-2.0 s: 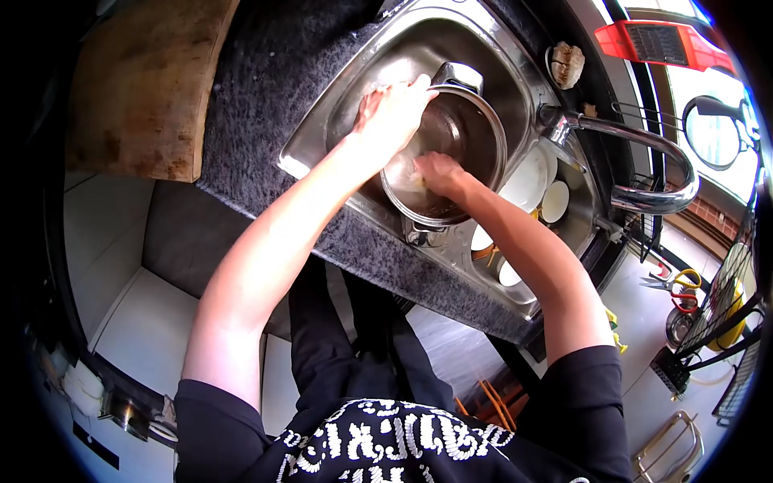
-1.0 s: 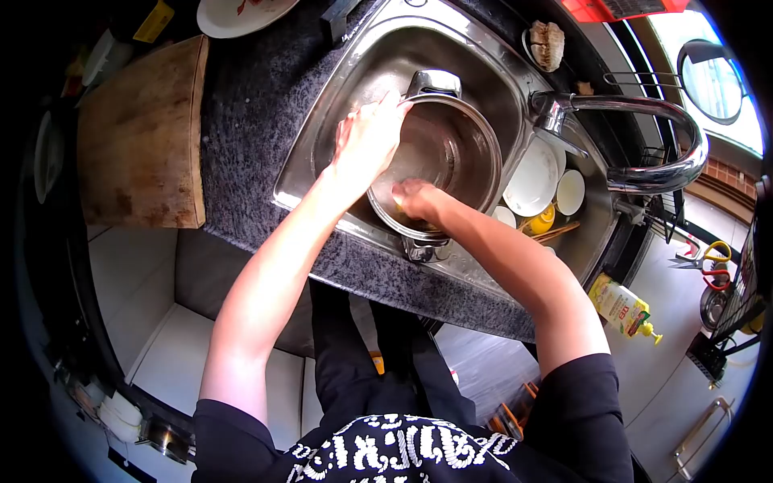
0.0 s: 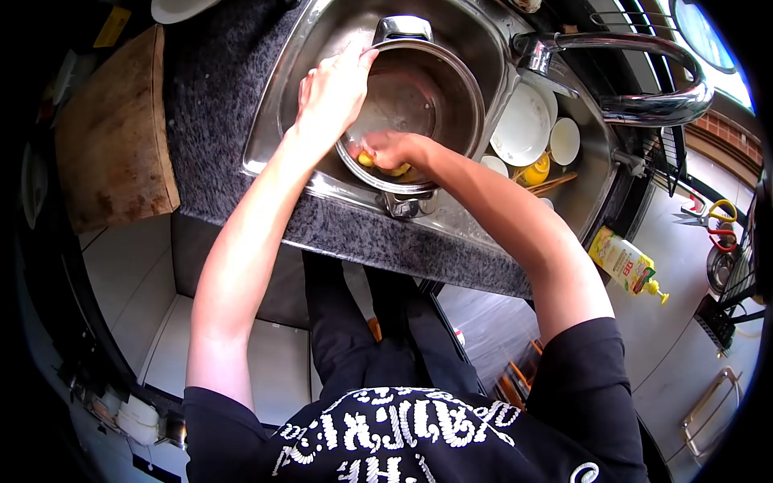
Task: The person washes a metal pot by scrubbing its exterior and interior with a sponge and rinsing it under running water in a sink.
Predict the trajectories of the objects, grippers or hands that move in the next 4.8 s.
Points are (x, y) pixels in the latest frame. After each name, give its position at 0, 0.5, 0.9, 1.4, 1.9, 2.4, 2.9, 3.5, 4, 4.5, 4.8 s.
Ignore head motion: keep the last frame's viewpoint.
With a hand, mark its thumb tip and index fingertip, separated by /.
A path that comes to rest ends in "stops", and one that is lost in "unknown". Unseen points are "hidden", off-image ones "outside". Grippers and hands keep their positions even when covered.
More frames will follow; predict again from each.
stainless steel pot: (408, 116) (405, 120) (408, 120) (410, 121) (406, 116) (415, 116) (415, 116) (415, 116) (415, 116) (418, 117) (432, 116)
yellow and green sponge: (382, 164) (381, 165) (381, 165) (378, 149) (378, 149) (378, 149) (378, 149) (378, 149) (378, 149) (354, 138) (371, 163)
left hand: (371, 55)/(360, 59) (376, 56)/(364, 54) (371, 54)/(367, 42) (374, 56)/(365, 47) (375, 56)/(362, 53) (515, 124)/(543, 117) (568, 121)/(584, 115) (517, 177)/(503, 140) (430, 98)/(432, 88) (373, 64)/(376, 36) (399, 87)/(417, 81)
right hand: (372, 161)/(352, 155) (374, 159)/(351, 155) (371, 157)/(365, 154) (385, 80)/(372, 84) (421, 80)/(415, 76) (412, 71)/(403, 64) (409, 78)/(400, 71) (407, 72)/(397, 64) (397, 73)/(385, 68) (355, 145)/(352, 141) (365, 167)/(373, 163)

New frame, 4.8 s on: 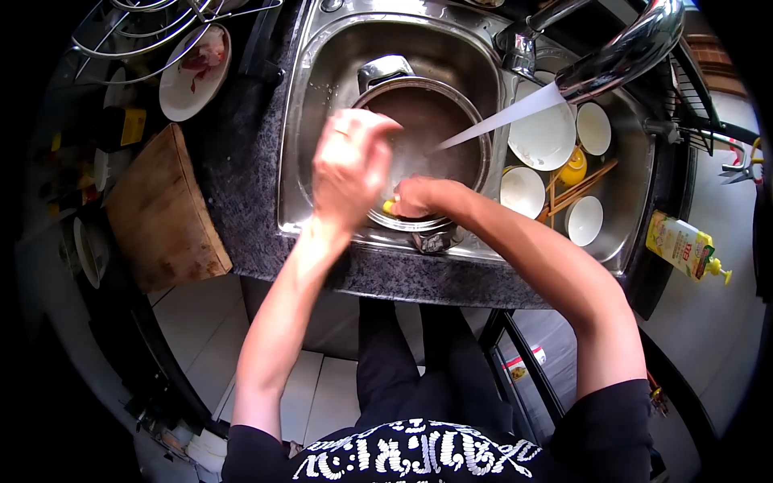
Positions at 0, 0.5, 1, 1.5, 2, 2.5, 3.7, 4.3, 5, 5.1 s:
stainless steel pot: (414, 153) (414, 153) (414, 153) (410, 153) (410, 153) (411, 153) (414, 153) (398, 151) (409, 151) (411, 152)
yellow and green sponge: (391, 205) (394, 208) (395, 198) (401, 145) (382, 139) (403, 171) hidden hidden (374, 204) (358, 185)
left hand: (378, 136)/(390, 125) (571, 109)/(562, 112) (445, 98)/(439, 66) (369, 103)/(371, 60) (368, 102)/(370, 61) (368, 103)/(372, 63) (337, 142)/(327, 114) (342, 100)/(337, 106) (359, 96)/(365, 88) (358, 96)/(363, 91)
right hand: (391, 209)/(400, 202) (390, 214)/(411, 211) (393, 208)/(393, 193) (393, 135)/(387, 139) (375, 138)/(381, 132) (413, 182)/(416, 174) (426, 205)/(427, 203) (359, 117)/(355, 119) (357, 183)/(364, 195) (338, 152)/(331, 171)

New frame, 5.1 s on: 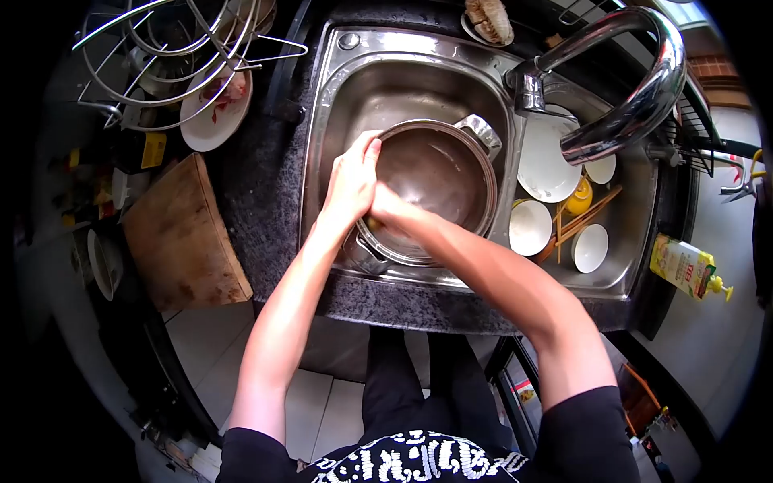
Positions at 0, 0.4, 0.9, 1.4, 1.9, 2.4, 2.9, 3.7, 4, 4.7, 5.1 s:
yellow and green sponge: (376, 222) (388, 228) (401, 235) (404, 238) (407, 241) (410, 244) (390, 243) (384, 220) (382, 214) (420, 193) (420, 193)
left hand: (377, 140)/(381, 133) (380, 142)/(383, 142) (363, 185)/(364, 167) (370, 156)/(371, 146) (368, 174)/(368, 165) (371, 199)/(362, 182) (380, 141)/(353, 107) (377, 145)/(385, 123) stops
right hand: (355, 189)/(349, 206) (379, 157)/(363, 158) (413, 236)/(408, 226) (394, 147)/(385, 149) (354, 191)/(362, 194) (392, 233)/(391, 228) (378, 228)/(375, 219) (402, 146)/(404, 133) (363, 183)/(363, 174) (389, 160)/(395, 158) (391, 215)/(401, 213)

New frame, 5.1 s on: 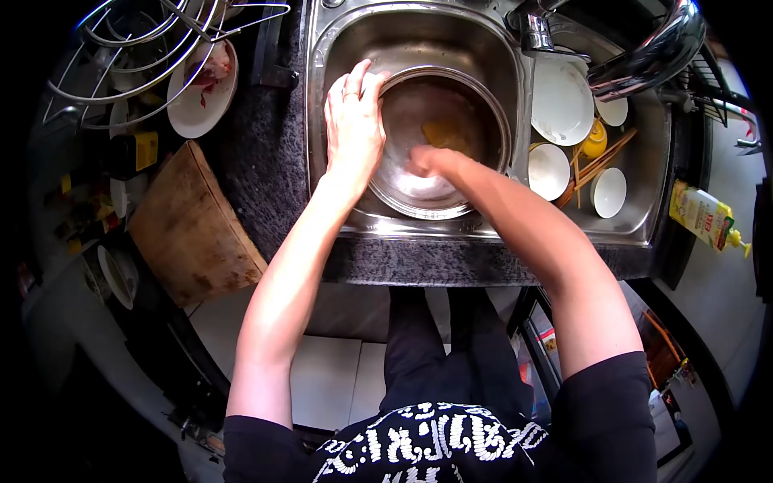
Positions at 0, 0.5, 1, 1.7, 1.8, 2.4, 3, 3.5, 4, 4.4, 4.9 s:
stainless steel pot: (435, 141) (441, 142) (444, 143) (444, 144) (440, 143) (444, 144) (441, 141) (435, 132) (433, 146) (426, 146) (399, 159)
left hand: (375, 101)/(385, 75) (384, 102)/(392, 76) (391, 93)/(399, 75) (388, 94)/(389, 81) (388, 94)/(389, 81) (393, 95)/(392, 78) (381, 127)/(351, 91) (367, 125)/(363, 91) (377, 103)/(389, 78) (381, 103)/(403, 66) (382, 130)/(389, 90)
right hand: (403, 170)/(413, 167) (395, 123)/(424, 97) (365, 115)/(360, 112) (379, 177)/(385, 179) (391, 189)/(396, 191) (438, 204)/(457, 204) (435, 197)/(461, 190) (450, 194)/(452, 188) (463, 124)/(461, 116) (399, 176)/(405, 170) (451, 130)/(454, 121)

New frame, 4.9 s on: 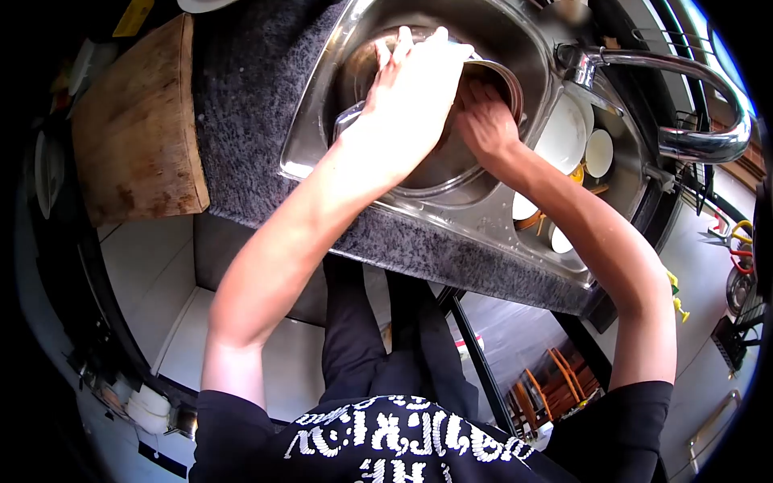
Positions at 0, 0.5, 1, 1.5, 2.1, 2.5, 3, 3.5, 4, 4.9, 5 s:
stainless steel pot: (435, 118) (424, 111) (435, 117) (436, 117) (440, 124) (444, 118) (451, 118) (456, 118) (457, 122) stops
yellow and green sponge: hidden hidden hidden (491, 82) (436, 164) (451, 122) (472, 64) (415, 159) (496, 140) (595, 196) (581, 203)
left hand: (429, 81)/(465, 47) (473, 95)/(482, 60) (476, 80)/(482, 56) (482, 72)/(475, 58) (478, 67)/(472, 53) (445, 43)/(436, 33) (428, 45)/(424, 50) (429, 47)/(412, 45) (426, 53)/(415, 47) stops
right hand: (463, 118)/(468, 112) (395, 164)/(386, 151) (432, 150)/(429, 139) (466, 71)/(462, 49) (428, 153)/(429, 153) (464, 125)/(463, 112) (457, 53)/(445, 44) (392, 157)/(394, 157) (453, 109)/(442, 126) (580, 179)/(570, 162) (575, 190)/(569, 178)

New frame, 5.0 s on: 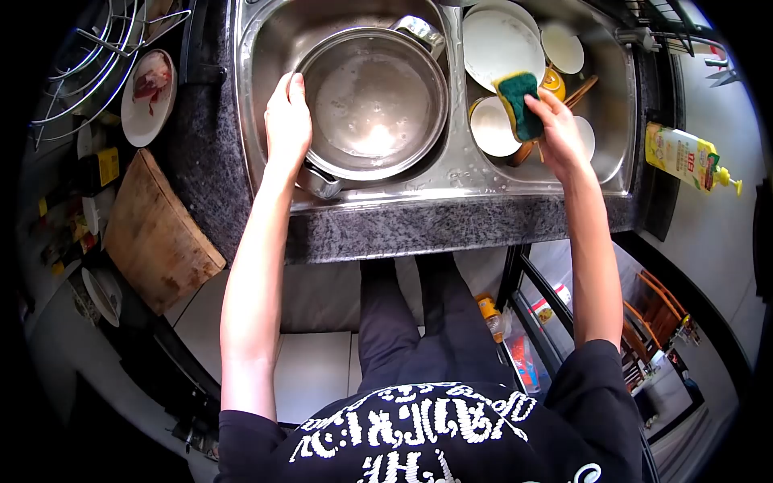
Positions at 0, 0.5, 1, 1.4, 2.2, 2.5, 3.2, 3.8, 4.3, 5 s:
stainless steel pot: (370, 104) (368, 104) (365, 104) (344, 108) (395, 131) (391, 130) (379, 143) (367, 233) (372, 246) (367, 221)
yellow and green sponge: (519, 105) (495, 113) (465, 125) (465, 125) hidden hidden hidden hidden hidden hidden
left hand: (297, 74)/(294, 70) (304, 92)/(300, 83) (312, 136)/(310, 113) (294, 168)/(296, 168) (335, 196)/(378, 195) (343, 202)/(381, 212) (301, 201)/(337, 210) (204, 327)/(210, 305) (206, 339)/(194, 291) (232, 316)/(239, 316)
right hand: (525, 96)/(519, 87) (450, 88)/(457, 75) (425, 98)/(427, 92) (400, 35)/(404, 34) (485, 3)/(439, 21) outside/(443, 24) (474, 43)/(447, 59) (467, 147)/(442, 149) (461, 166)/(441, 165) (448, 174)/(433, 168)

